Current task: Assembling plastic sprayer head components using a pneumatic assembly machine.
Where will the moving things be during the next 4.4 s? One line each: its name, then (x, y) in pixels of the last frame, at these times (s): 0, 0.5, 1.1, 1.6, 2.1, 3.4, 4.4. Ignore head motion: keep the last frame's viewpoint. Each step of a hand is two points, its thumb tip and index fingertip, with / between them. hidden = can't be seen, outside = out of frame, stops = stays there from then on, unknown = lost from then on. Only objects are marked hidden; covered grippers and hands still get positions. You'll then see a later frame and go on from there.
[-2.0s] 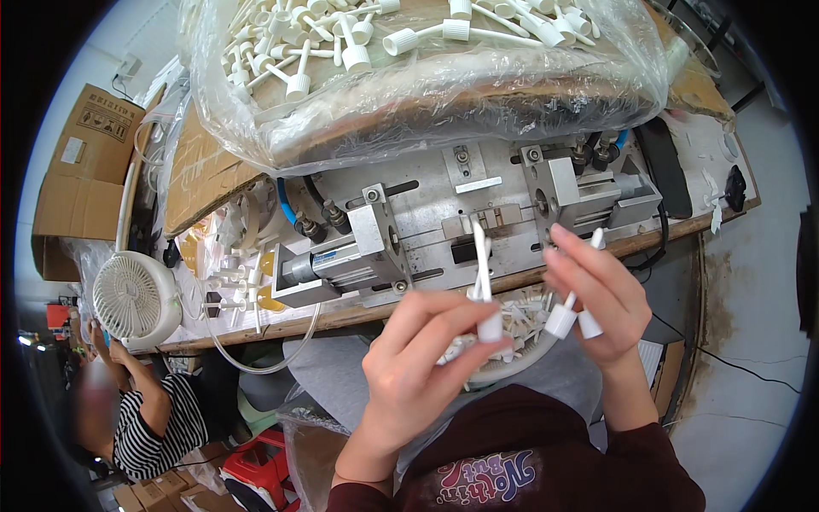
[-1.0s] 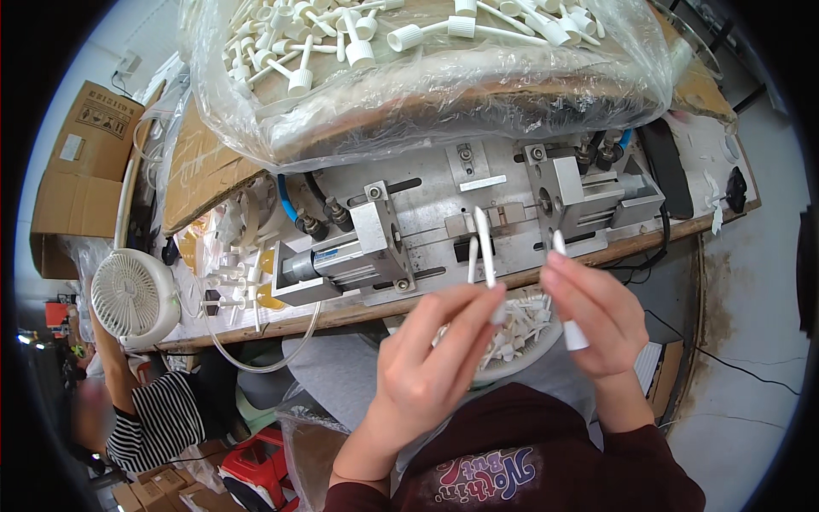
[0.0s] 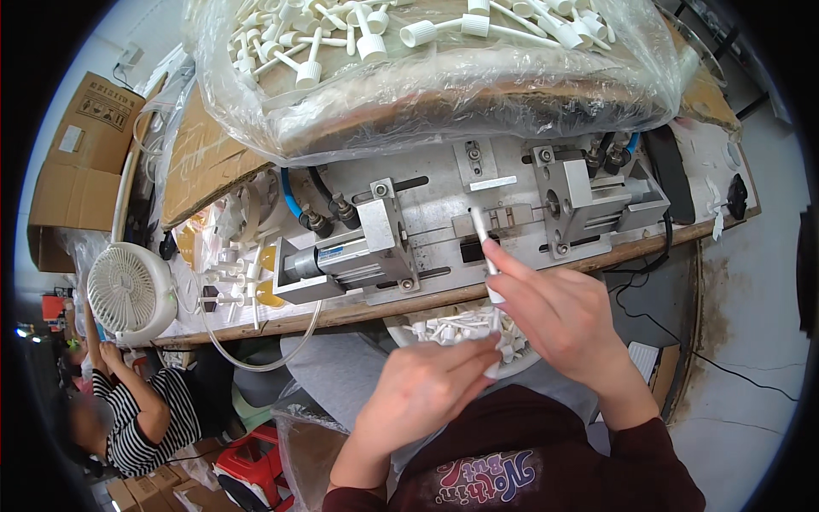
white basin of sprayer parts: (467, 330) (467, 330) (485, 325) (482, 321) (485, 324) (492, 354) (492, 354)
white plastic sprayer nozzle: (488, 252) (476, 233) hidden hidden hidden hidden hidden
left hand: (487, 380)/(494, 359) (505, 367)/(497, 327) (397, 322)/(384, 305) (402, 320)/(376, 296) (398, 325)/(383, 323) (441, 352)/(439, 326) (467, 361)/(457, 322)
right hand: (516, 305)/(509, 281) (499, 287)/(491, 260) (476, 378)/(452, 370) (458, 339)/(446, 329) (470, 345)/(454, 329) (556, 482)/(568, 470) (474, 27)/(471, 13)

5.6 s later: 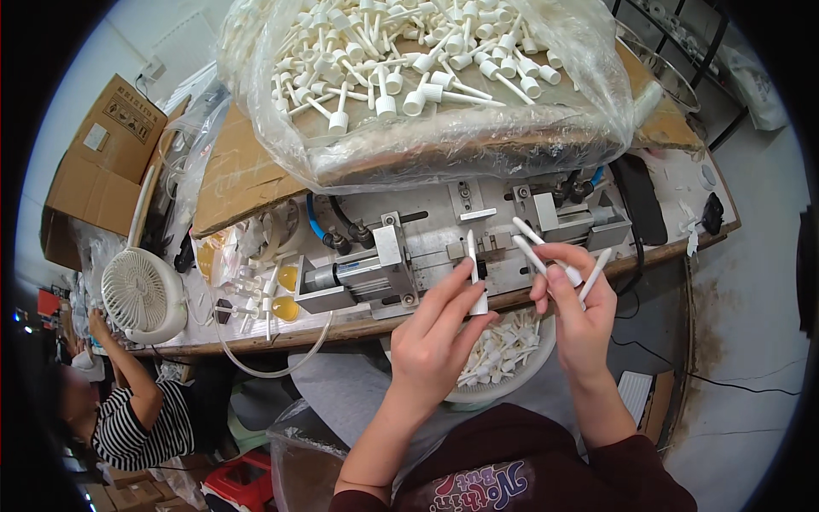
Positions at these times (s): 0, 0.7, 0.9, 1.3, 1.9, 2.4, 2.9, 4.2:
white plastic sprayer nozzle: (475, 273) (465, 245) (471, 263) hidden hidden hidden hidden hidden
white plastic sprayer nozzle: (534, 259) (559, 260) (527, 278) (478, 283) (469, 259) (468, 250) (472, 279) hidden
white plastic sprayer nozzle: (544, 247) (573, 244) (547, 257) (532, 266) (537, 282) (532, 284) (493, 297) (468, 268)
white plastic sprayer nozzle: (592, 278) (609, 289) (585, 301) (573, 298) (583, 309) (580, 311) (543, 326) (509, 286)
left hand: (491, 317)/(479, 286) (482, 304)/(476, 278) (526, 333)/(526, 301) (489, 326)/(485, 302) (473, 311)/(486, 285) (477, 303)/(480, 280) (501, 340)/(510, 312) (497, 348)/(510, 313)
right hand: (552, 272)/(540, 249) (578, 265)/(572, 231) (553, 278)/(544, 242) (554, 277)/(535, 256) (563, 293)/(542, 268) (562, 296)/(537, 267) (514, 325)/(493, 297) (509, 272)/(501, 274)

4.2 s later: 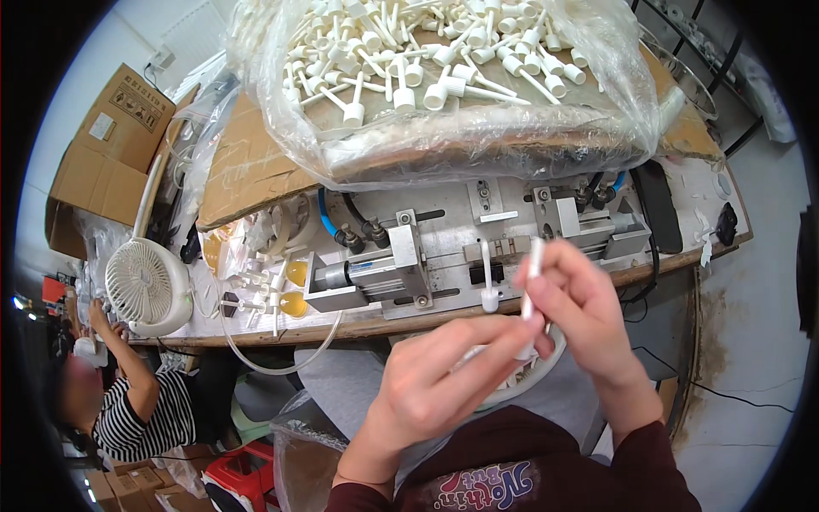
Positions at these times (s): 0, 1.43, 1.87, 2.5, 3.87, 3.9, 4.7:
white plastic sprayer nozzle: hidden hidden hidden (474, 284) (506, 203) (504, 202) (501, 195)
white plastic sprayer nozzle: hidden hidden hidden (566, 248) (582, 246) (580, 246) (551, 266)
left hand: (513, 357)/(530, 323) (527, 325)/(514, 313) (512, 300)/(478, 245) (504, 325)/(496, 303) (521, 267)/(512, 257) (521, 266)/(512, 256) (524, 262)/(513, 241)
right hand: (531, 280)/(522, 281) (514, 64)/(489, 50) (561, 101)/(532, 77) (571, 239)/(536, 215) (577, 246)/(570, 224) (576, 247)/(568, 225) (556, 272)/(534, 246)

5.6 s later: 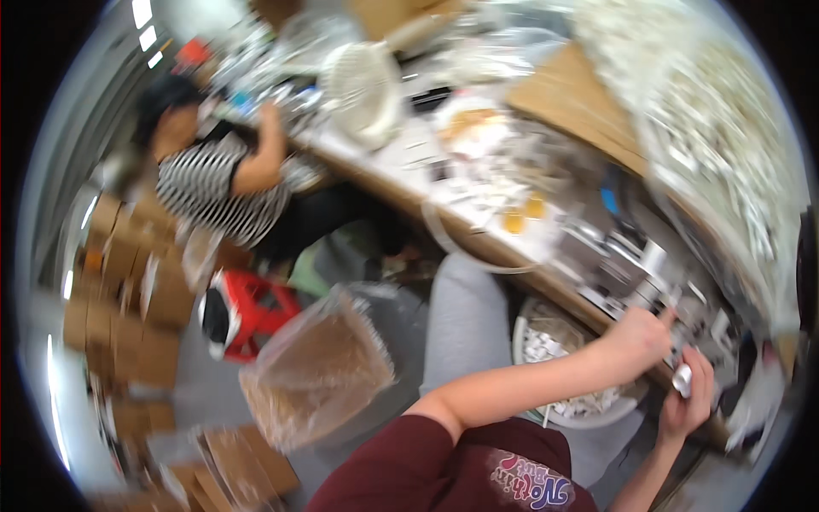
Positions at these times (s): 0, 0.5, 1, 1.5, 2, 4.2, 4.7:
white plastic sprayer nozzle: (676, 297) (671, 307) (672, 303) (661, 324) hidden hidden hidden
white plastic sprayer nozzle: (683, 376) (686, 379) (684, 372) (667, 341) (664, 307) hidden hidden
white plastic sprayer nozzle: hidden (679, 404) (677, 399) (670, 387) (690, 377) hidden hidden
left hand: (649, 348)/(651, 339) (639, 347)/(652, 333) (638, 345)/(653, 332) (648, 380)/(664, 354) (643, 345)/(658, 332) (594, 366)/(590, 340) (517, 234)/(509, 203)
right hand: (681, 368)/(688, 352) (676, 375)/(689, 361) (674, 377)/(689, 353) (667, 368)/(684, 347) (681, 386)/(693, 359) (669, 425)/(696, 420) (622, 420)/(637, 411)

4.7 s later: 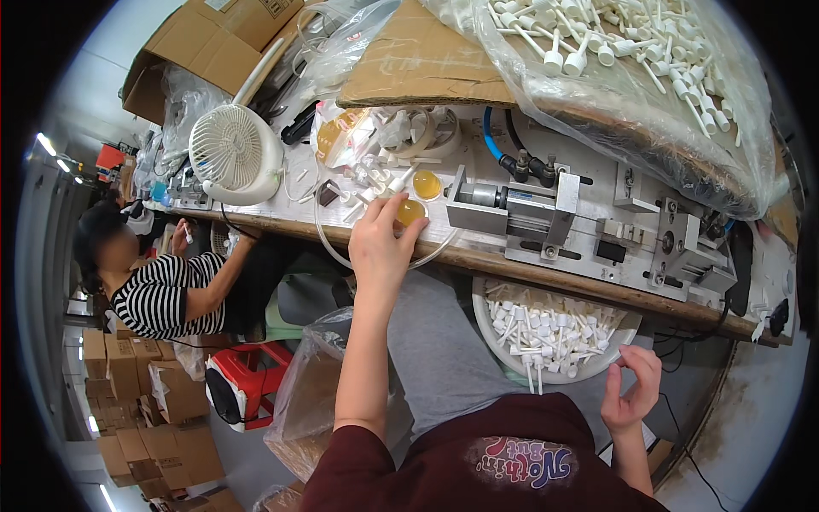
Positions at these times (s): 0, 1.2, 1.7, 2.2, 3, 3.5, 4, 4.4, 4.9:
small clear cup of yellow jelly: (409, 212) (527, 332) (532, 361) (534, 364) (536, 370) (529, 383) (521, 395) (535, 414) (542, 444)
left hand: (422, 221)/(401, 194) (536, 359)/(543, 302) (534, 355)/(539, 334) (543, 371)/(549, 353) (543, 371)/(548, 354) (536, 368)/(537, 354) (543, 392)/(542, 380) (553, 427)/(553, 410) (552, 474)/(553, 452)
right hand: (615, 367)/(625, 355) (531, 365)/(531, 358) (534, 377)/(542, 376) (522, 387)/(534, 386) (538, 387)/(551, 380) (531, 394)/(540, 393) (524, 404)/(537, 408) (545, 423)/(562, 442) (585, 453)/(586, 473)

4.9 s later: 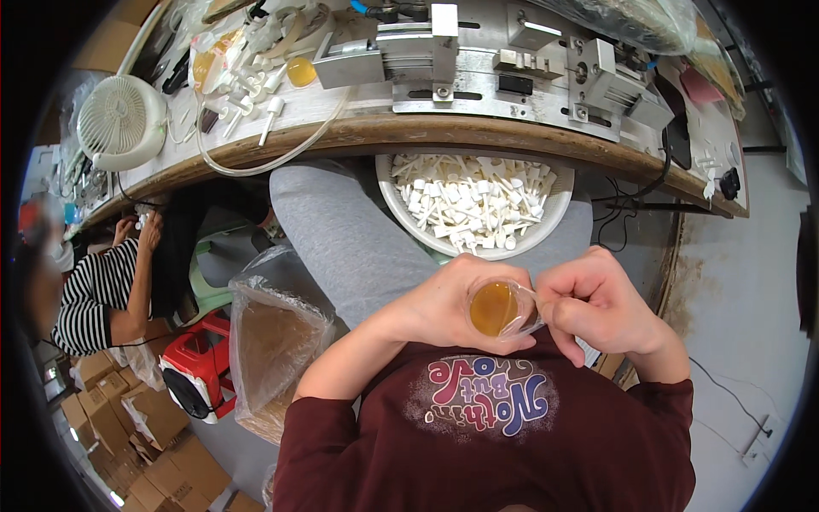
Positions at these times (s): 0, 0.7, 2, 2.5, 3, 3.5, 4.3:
small clear cup of yellow jelly: (496, 308) (634, 480) (690, 463) (722, 451) (752, 435) (699, 268) (731, 177)
left hand: (523, 349)/(514, 319) (567, 502)/(615, 454) (674, 475)/(706, 457) unknown
right hand: (554, 309)/(566, 335) (680, 454)/(682, 452) (668, 298)/(651, 317) (641, 275)/(629, 284) (670, 297)/(659, 297) (688, 298)/(731, 284) (721, 171)/(736, 173)

